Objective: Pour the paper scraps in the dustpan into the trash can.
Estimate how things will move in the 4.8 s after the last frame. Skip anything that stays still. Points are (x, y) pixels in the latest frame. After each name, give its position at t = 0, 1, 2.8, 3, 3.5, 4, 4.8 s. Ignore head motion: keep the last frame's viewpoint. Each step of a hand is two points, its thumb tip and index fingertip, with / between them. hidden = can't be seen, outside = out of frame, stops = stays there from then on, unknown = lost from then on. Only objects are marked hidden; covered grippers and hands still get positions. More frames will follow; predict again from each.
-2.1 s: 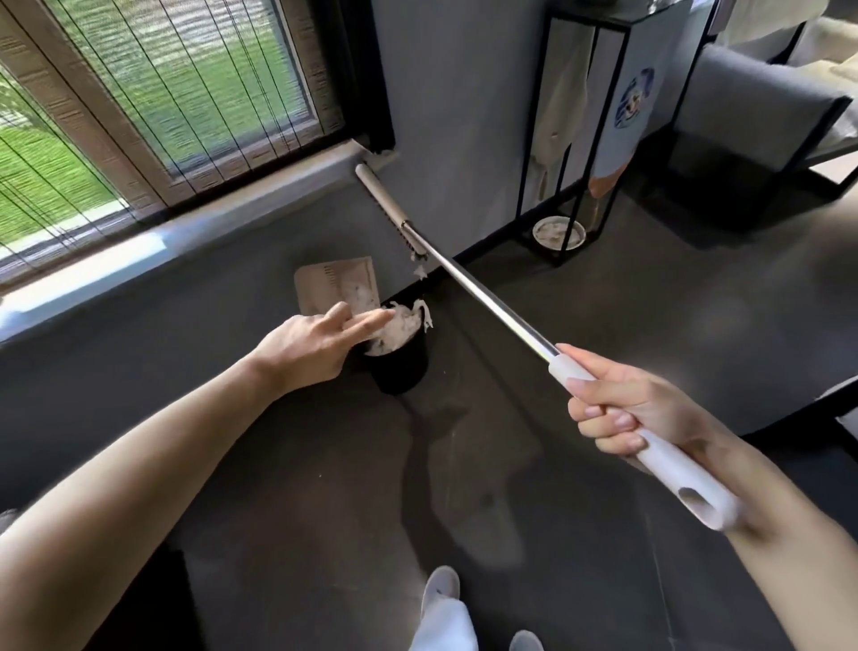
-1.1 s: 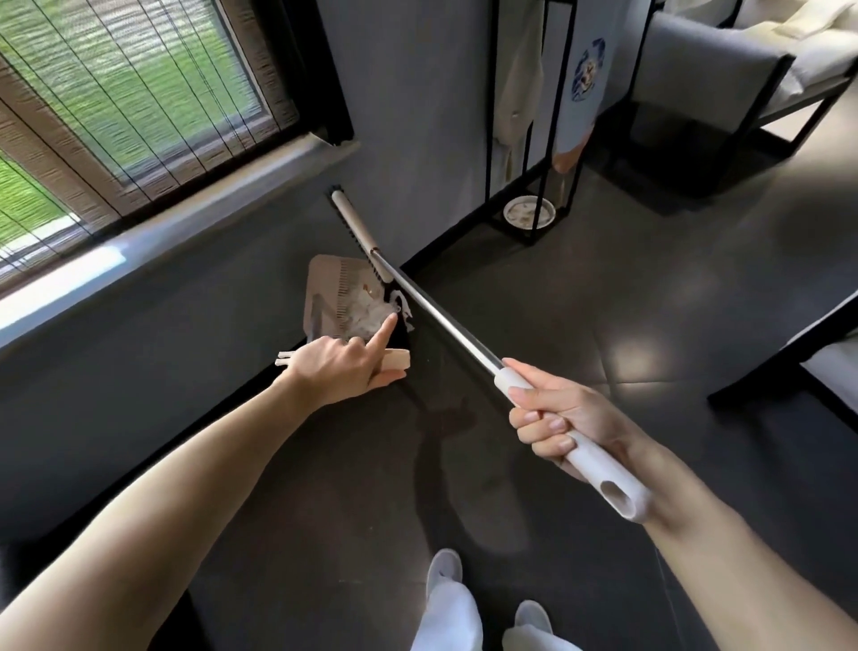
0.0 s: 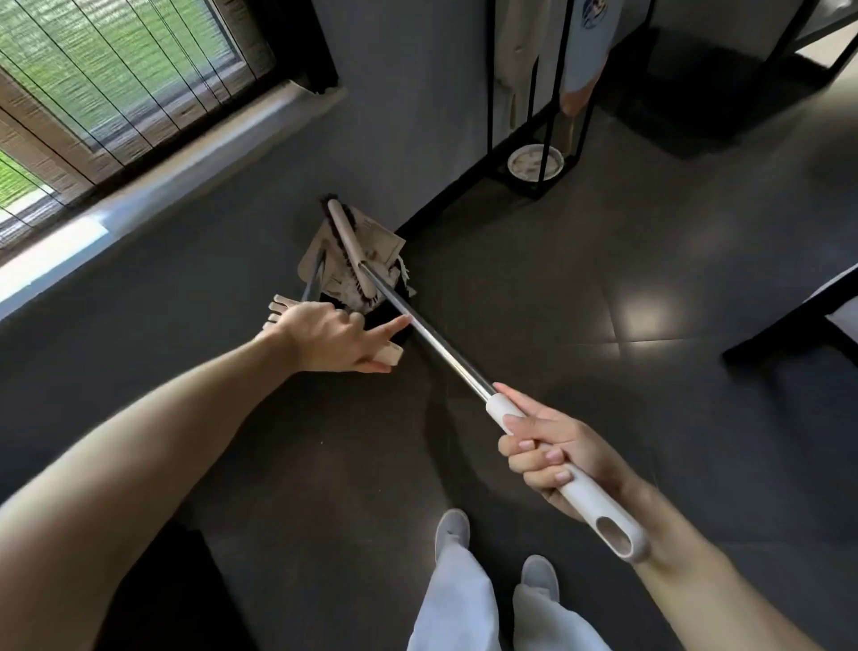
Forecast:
pink long-handled dustpan: (335, 263) (333, 271) (398, 411) (417, 371) (453, 278) (464, 214) (455, 247)
broom with white grip: (432, 336) (477, 332) (527, 298) (502, 272) (497, 207) (464, 177) (497, 184)
white paper scraps: (362, 283) (372, 304) (367, 287) stops
left hand: (390, 376)/(419, 317) (390, 397)/(424, 332) (174, 269)/(189, 284) (297, 279)/(251, 257) (406, 228)/(378, 203) (411, 217)/(389, 197) (412, 244)/(389, 229)
right hand: (503, 421)/(479, 382) (565, 422)/(528, 384) (603, 316)/(590, 314) (559, 276)/(559, 280) (521, 206)/(527, 203) (478, 184)/(479, 179) (514, 181)/(525, 168)

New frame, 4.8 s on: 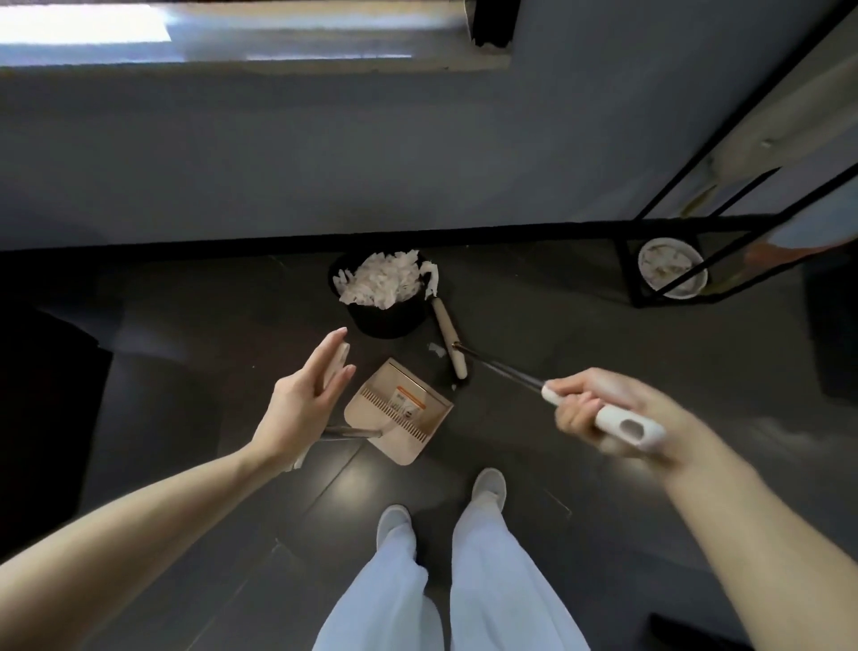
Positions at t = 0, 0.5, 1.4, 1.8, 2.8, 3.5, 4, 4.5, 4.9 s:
pink long-handled dustpan: (398, 411) (378, 444) (264, 514) (244, 514) (233, 534) (224, 638) outside (16, 410) (67, 478)
broom with white grip: (516, 376) (488, 381) (396, 513) (338, 554) (320, 583) outside outside (369, 639) outside
left hand: (352, 367)/(345, 326) (330, 398)/(326, 352) (241, 442)/(250, 396) (231, 426)/(238, 382) (205, 418)/(212, 382) (106, 506)/(98, 457) unknown
right hand: (542, 388)/(559, 398) (527, 392)/(533, 408) (411, 554)/(413, 542) (347, 630)/(367, 568) (343, 647)/(349, 591) outside outside outside outside

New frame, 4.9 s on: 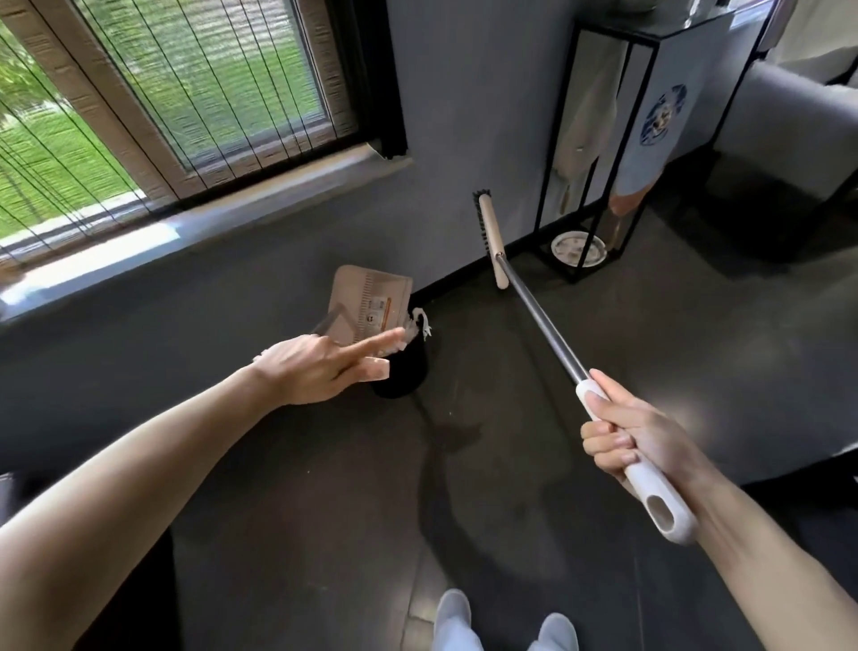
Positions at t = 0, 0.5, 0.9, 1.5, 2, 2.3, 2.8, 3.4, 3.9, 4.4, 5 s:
pink long-handled dustpan: (367, 306) (399, 291) (400, 271) (339, 384) (412, 637) (323, 550) (180, 415) (202, 336) (199, 294) (188, 282) (172, 274)
broom with white grip: (544, 322) (572, 343) (563, 358) (566, 346) (527, 364) (426, 408) (257, 352) (223, 249) (213, 242) (204, 245) (201, 244)
left hand: (379, 372)/(396, 322) (409, 349)/(400, 311) (403, 360)/(400, 324) (285, 268)/(276, 183) (187, 404)/(171, 349) (168, 408)/(141, 342) (155, 363)/(130, 257) (132, 281)/(147, 208) (161, 257)/(176, 254) (164, 256)/(187, 255) (169, 258)/(176, 250)
right hand: (578, 397)/(574, 362) (590, 421)/(594, 383) (589, 435)/(587, 399) (585, 385)/(595, 368) (539, 236)/(519, 269) (380, 294)/(388, 199) (252, 256)/(242, 144) (207, 216)/(181, 132) (214, 226)/(196, 160) (207, 225)/(205, 180) (202, 223)/(194, 181)

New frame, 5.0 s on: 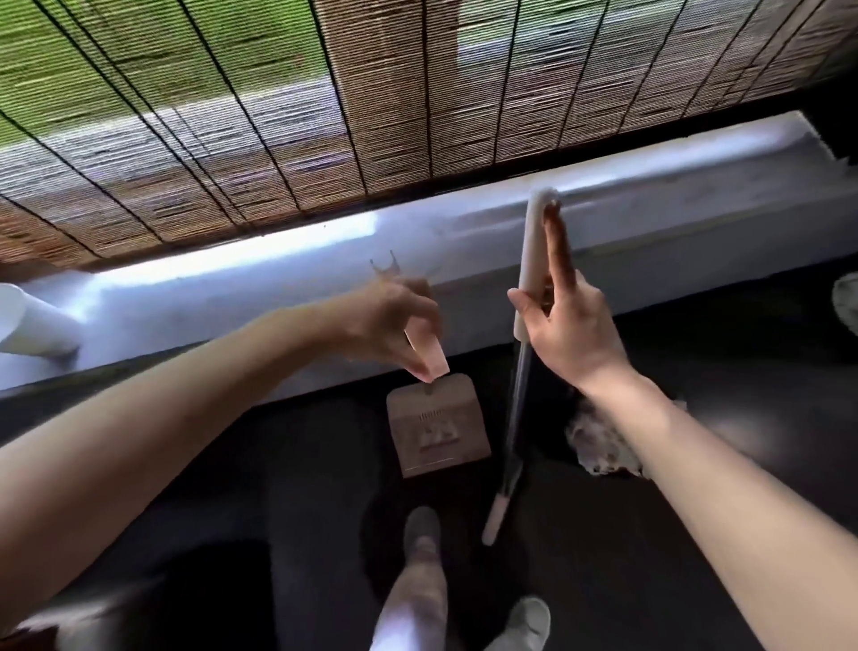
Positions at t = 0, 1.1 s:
pink long-handled dustpan: (437, 424) (409, 430)
broom with white grip: (519, 376) (468, 340)
left hand: (430, 375)/(435, 341) (427, 358)/(438, 304)
right hand: (508, 295)/(555, 211) (489, 286)/(525, 189)

